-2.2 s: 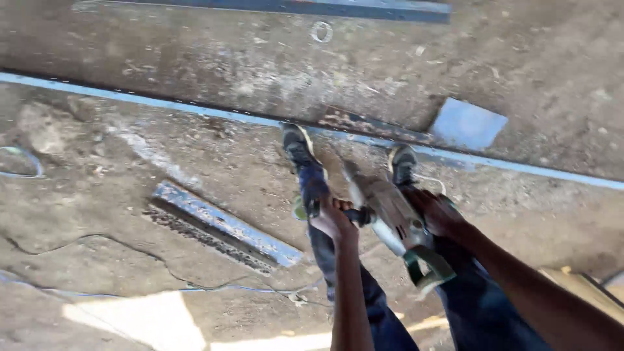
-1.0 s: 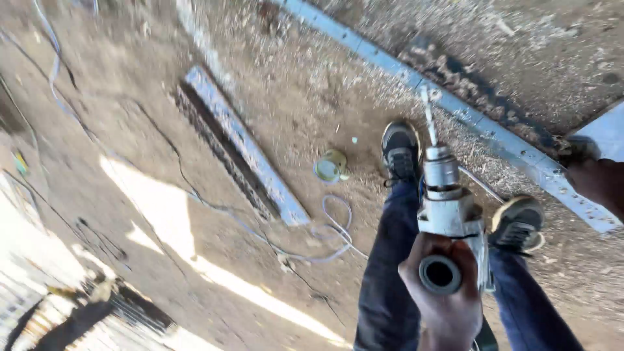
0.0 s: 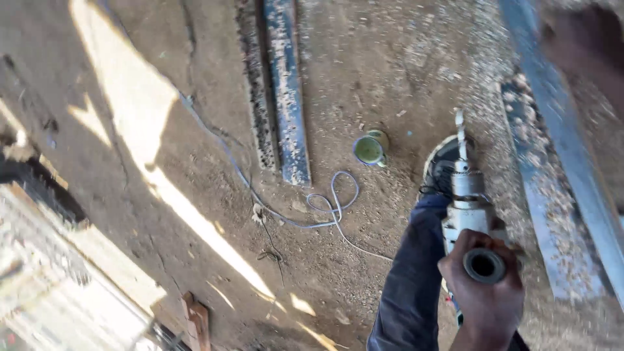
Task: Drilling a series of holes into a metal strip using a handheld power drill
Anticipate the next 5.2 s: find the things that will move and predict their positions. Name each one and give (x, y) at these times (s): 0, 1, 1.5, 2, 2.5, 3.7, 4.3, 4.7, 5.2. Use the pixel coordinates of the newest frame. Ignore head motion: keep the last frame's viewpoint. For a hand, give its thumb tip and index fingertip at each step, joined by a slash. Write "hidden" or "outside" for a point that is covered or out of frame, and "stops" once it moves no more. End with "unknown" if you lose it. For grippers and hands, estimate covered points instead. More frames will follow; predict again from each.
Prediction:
grey and green power drill: (475, 224) (533, 302) (533, 294) (544, 312) (552, 309) (518, 270) (521, 252) (513, 231) (494, 235)
long blue metal angle strip with holes: (565, 146) (501, 120) (485, 108) (491, 147) (483, 97) stops
left hand: (384, 234)/(384, 255) (516, 290)/(513, 304) (525, 293)/(520, 308) (527, 296)/(529, 305) (539, 298)/(539, 306) (528, 191)/(522, 194) (517, 173)/(508, 171) (521, 138)/(512, 147) (446, 132)/(440, 143)
right hand: (497, 249)/(503, 267) (579, 280)/(594, 278) (569, 271)/(565, 271) (564, 257)/(563, 261) (501, 302)/(493, 302) (518, 311)/(522, 281) (529, 288)/(537, 268) (502, 266)/(510, 253) (565, 290)/(590, 260)

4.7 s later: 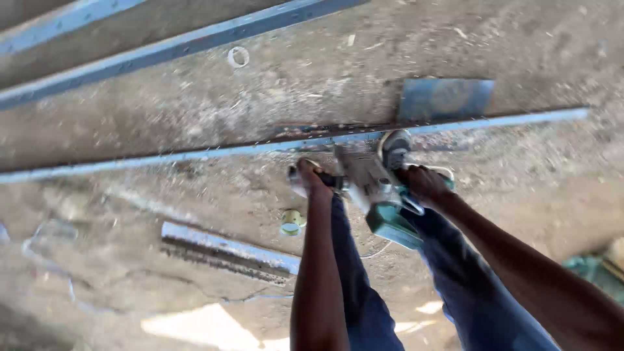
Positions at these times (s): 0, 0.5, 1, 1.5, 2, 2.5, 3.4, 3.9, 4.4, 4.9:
grey and green power drill: (371, 182) (362, 200) (361, 197) (358, 196) (362, 197) (360, 192) (356, 188) (358, 189) (372, 181) (385, 200)
left hand: (301, 166)/(304, 174) (296, 182)/(301, 188) (304, 186)/(309, 190) (303, 184)/(307, 187) (304, 181)/(308, 184) (304, 181)/(306, 185) (301, 181)/(301, 185) (304, 180)/(305, 182) (304, 174)/(311, 184) (321, 165)/(325, 176)
right hand: (405, 191)/(400, 180) (400, 196)/(386, 172) (400, 197)/(386, 173) (392, 192)/(382, 172) (396, 192)/(385, 171) (400, 190)/(384, 167) (395, 187)/(386, 166) (399, 188)/(386, 164) (412, 186)/(398, 166) (429, 217)/(410, 185)

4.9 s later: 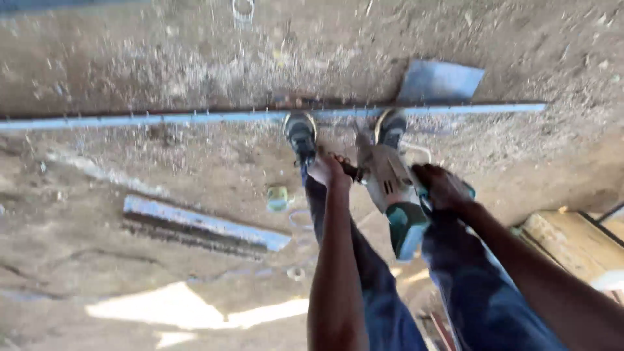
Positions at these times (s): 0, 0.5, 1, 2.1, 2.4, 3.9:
left hand: (324, 142)/(328, 153) (338, 138)/(334, 143) (341, 138)/(338, 141) (340, 139)/(337, 142) (339, 141)/(336, 144) (312, 166)/(322, 157)

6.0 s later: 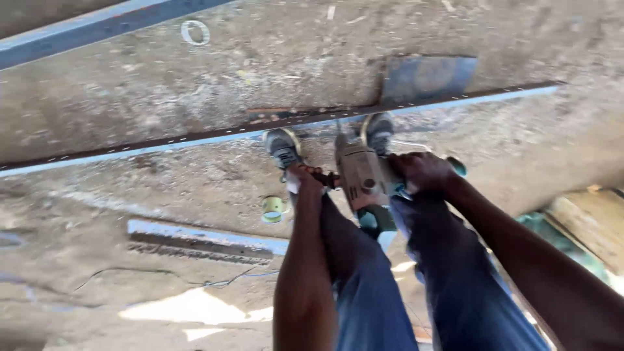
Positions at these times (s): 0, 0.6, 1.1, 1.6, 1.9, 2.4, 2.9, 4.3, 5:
grey and green power drill: (362, 179) (362, 175) (373, 162) (395, 191) (401, 174) (399, 171) (391, 179) (392, 170) (386, 165)
left hand: (297, 162)/(303, 163) (295, 170)/(301, 163) (310, 147)/(315, 153) (323, 163)/(321, 167) (325, 151)/(330, 154) (330, 146)/(334, 154) (319, 165)/(325, 171) (326, 156)/(331, 157) (326, 156)/(332, 159)
right hand: (398, 193)/(393, 162) (400, 186)/(392, 155) (402, 183)/(394, 155) (432, 211)/(418, 177) (436, 174)/(428, 164) (435, 177)/(422, 154) (436, 179)/(423, 161) (441, 176)/(423, 146) (431, 168)/(418, 143)

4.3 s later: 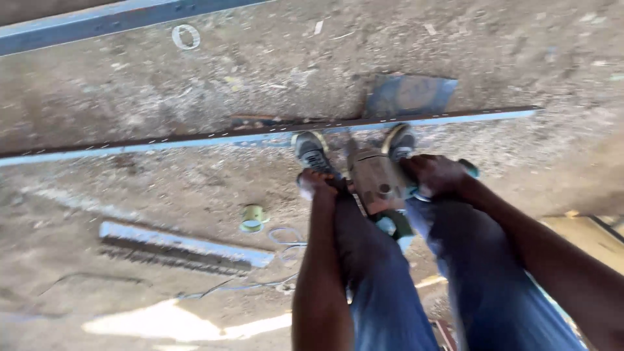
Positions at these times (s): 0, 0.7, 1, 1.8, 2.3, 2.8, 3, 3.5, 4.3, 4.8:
grey and green power drill: (376, 182) (370, 177) (365, 177) (379, 174) (381, 168) (403, 189) (409, 179) (407, 184) (412, 180) (406, 180)
left hand: (313, 165)/(319, 167) (312, 165)/(319, 169) (317, 171)/(324, 173) (313, 165)/(319, 169) (309, 167)/(317, 164) (333, 163)/(334, 173) (345, 149)/(344, 157) (351, 148)/(345, 154) (353, 150)/(351, 153) (346, 151)/(340, 156)
right hand: (422, 189)/(406, 159) (412, 181)/(401, 156) (411, 181)/(398, 154) (416, 181)/(405, 152) (419, 186)/(408, 153) (438, 201)/(427, 169) (440, 193)/(427, 167) stops

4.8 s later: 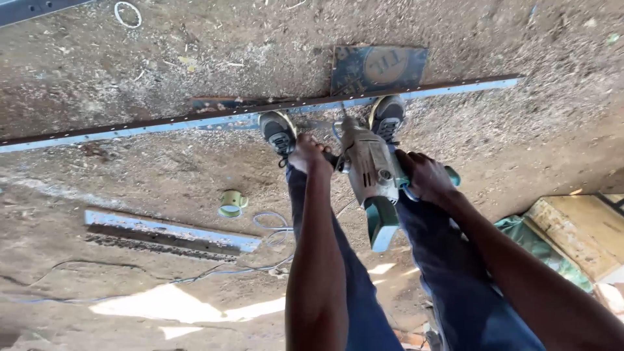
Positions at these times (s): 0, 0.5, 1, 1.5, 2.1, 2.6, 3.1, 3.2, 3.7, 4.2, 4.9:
grey and green power drill: (371, 169) (370, 175) (358, 174) (360, 178) (366, 176) (359, 171) (353, 174) (356, 170) (361, 173) (363, 171) (379, 171)
left hand: (306, 141)/(302, 146) (306, 156)/(306, 163) (303, 156)/(301, 161) (300, 153)/(302, 160) (300, 150)/(302, 158) (301, 150)/(301, 158) (292, 152)/(295, 158) (289, 159)/(296, 156) (297, 149)/(301, 157) (297, 151)/(299, 159) (307, 142)/(310, 152)
right hand: (406, 185)/(393, 152) (400, 191)/(395, 151) (400, 187)/(396, 154) (399, 179)/(392, 152) (397, 178)/(390, 150) (400, 172)/(391, 149) (399, 172)/(387, 147) (400, 171)/(385, 146) (402, 166)/(389, 148) (396, 168)/(393, 149) (412, 178)/(403, 154)

